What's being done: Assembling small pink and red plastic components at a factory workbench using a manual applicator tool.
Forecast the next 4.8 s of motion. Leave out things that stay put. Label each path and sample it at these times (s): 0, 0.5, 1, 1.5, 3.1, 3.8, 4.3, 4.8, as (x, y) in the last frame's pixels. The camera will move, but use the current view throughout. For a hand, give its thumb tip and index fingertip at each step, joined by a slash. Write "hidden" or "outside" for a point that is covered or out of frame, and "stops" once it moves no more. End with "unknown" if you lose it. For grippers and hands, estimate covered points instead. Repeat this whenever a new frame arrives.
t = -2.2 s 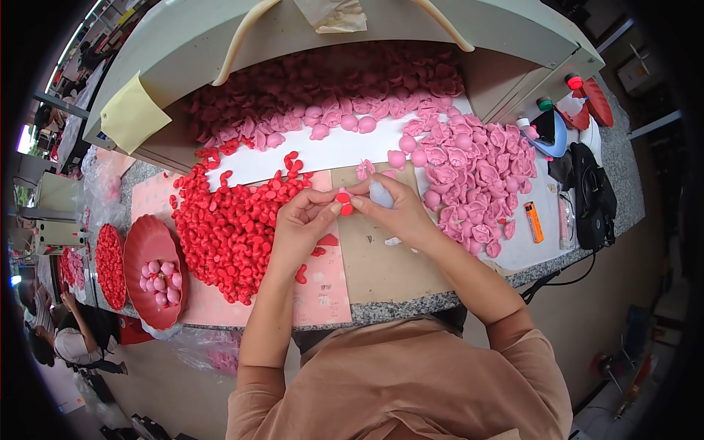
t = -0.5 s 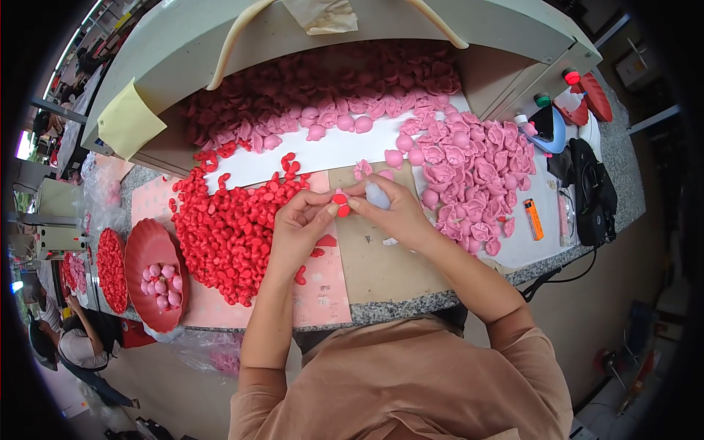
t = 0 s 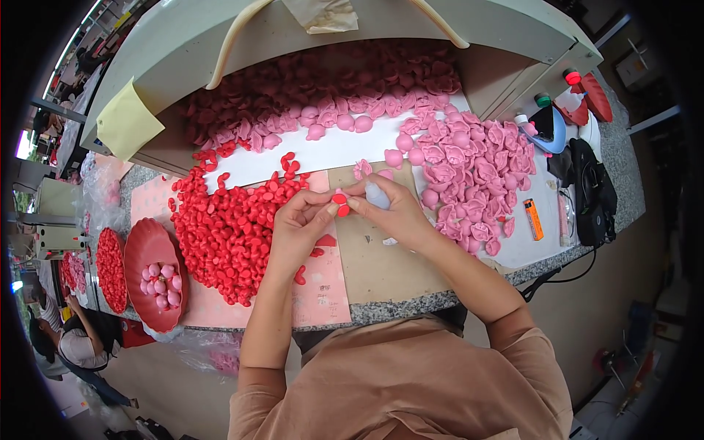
small translucent glue bottle: (376, 195) (376, 195) (376, 195) (376, 196) (377, 195) (388, 209) stops

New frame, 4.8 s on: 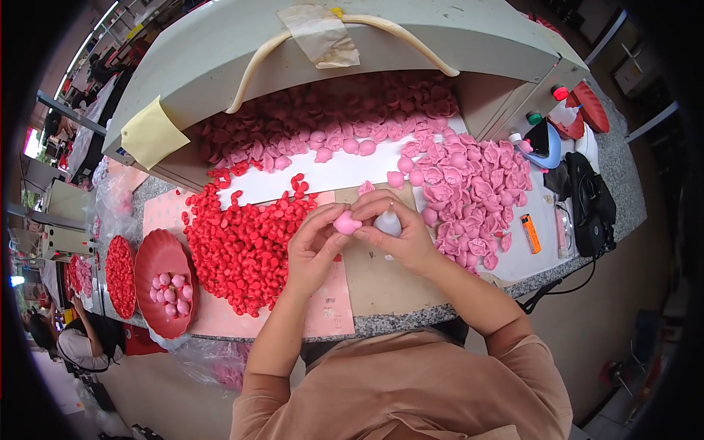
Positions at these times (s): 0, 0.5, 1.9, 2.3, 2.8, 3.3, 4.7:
small translucent glue bottle: (388, 222) (382, 209) (381, 213) stops
left hand: (345, 237)/(340, 209) (346, 228)/(341, 206) (343, 226)/(345, 219) (344, 227)/(347, 221) (344, 228)/(344, 224) (345, 226)/(345, 220) (350, 228)/(335, 194)
right hand: (359, 236)/(356, 219) (359, 220)/(352, 202) (359, 225)/(349, 209) (359, 228)/(348, 209) (359, 228)/(349, 211) (360, 226)/(351, 205) (359, 224)/(352, 200)

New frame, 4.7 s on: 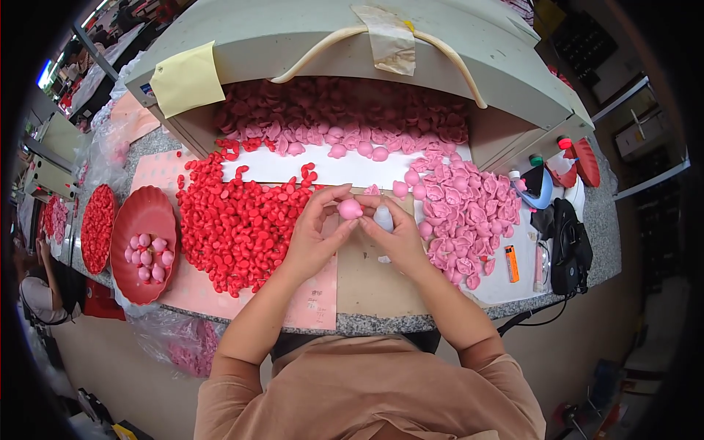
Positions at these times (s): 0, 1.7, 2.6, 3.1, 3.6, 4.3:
small translucent glue bottle: (383, 218) (376, 208) (381, 204) (376, 202) (374, 208) (374, 209)
crumpled white tissue: (385, 258) (351, 206) hidden hidden hidden hidden
left hand: (352, 225)/(345, 189) (346, 217)/(340, 195) (345, 220)/(339, 192) (340, 207)/(342, 199) (339, 213)/(344, 204) (341, 217)/(346, 211)
right hand: (361, 223)/(358, 199) (360, 208)/(356, 194) (363, 209)/(357, 192) (356, 205)/(349, 189) (354, 215)/(347, 199) (354, 220)/(346, 201)

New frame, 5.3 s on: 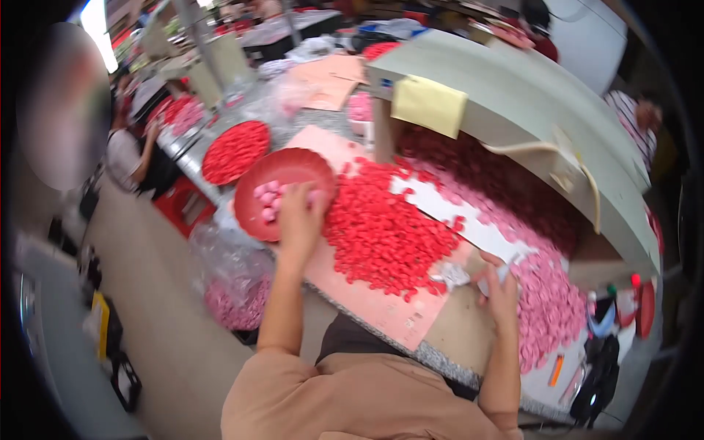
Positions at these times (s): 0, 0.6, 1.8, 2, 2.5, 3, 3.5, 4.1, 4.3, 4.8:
small translucent glue bottle: (492, 280) (539, 325) (478, 312) (470, 311) (490, 318) stops
larger translucent glue bottle: hidden hidden (611, 275) (614, 281) (624, 297) (544, 367) (489, 357) (481, 369) (479, 369) (471, 380)
left hand: (320, 196)/(314, 187) outside (460, 316)/(463, 295) (450, 315)/(453, 284) (494, 332)/(504, 296) (539, 377)/(546, 357) (488, 368)/(497, 343) (476, 384)/(491, 362) (477, 383)/(491, 357) (467, 391)/(486, 371)
right hand: (489, 266)/(483, 258) (531, 321)/(543, 305) (616, 277)/(614, 272) (603, 247)/(604, 245) (635, 293)/(631, 288) (571, 359)/(561, 351) (518, 350)/(505, 343) (517, 364)/(496, 361) (515, 361)/(495, 364) (524, 377)/(506, 376)

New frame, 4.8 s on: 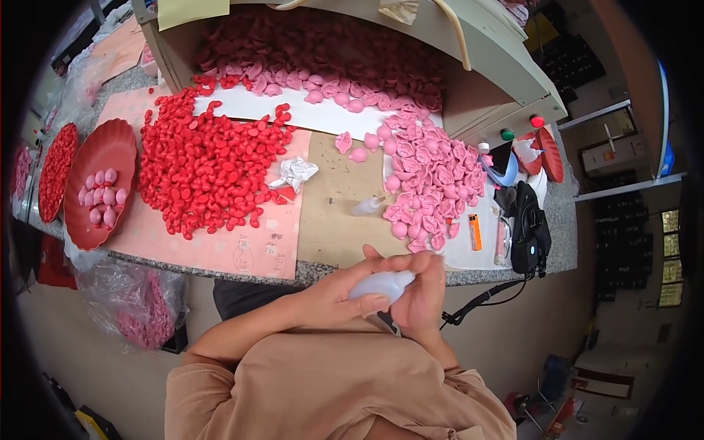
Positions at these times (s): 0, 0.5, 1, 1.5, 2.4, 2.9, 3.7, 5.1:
small translucent glue bottle: (367, 206) (367, 206) (367, 206) (372, 230) (309, 223) (321, 214) (329, 215) (334, 225)
larger translucent glue bottle: (381, 287) (325, 179) (346, 171) stops
purple needle tip: hidden (367, 242) (365, 241) (365, 241) (365, 241) (365, 241) (365, 241) (367, 221)
left hand: (383, 303)/(394, 269) (334, 195)/(328, 170) (350, 181)/(347, 147) (386, 243)/(377, 216) (317, 234)/(325, 209) (333, 227)/(331, 198) (335, 229)/(336, 191) (333, 239)/(342, 210)
right hand: (445, 263)/(421, 268) (355, 245)/(356, 234) (389, 213)/(390, 200) (391, 214)/(377, 209) (483, 231)/(482, 223) (386, 177)/(421, 129) (369, 166)/(395, 117) (375, 229)/(381, 203)

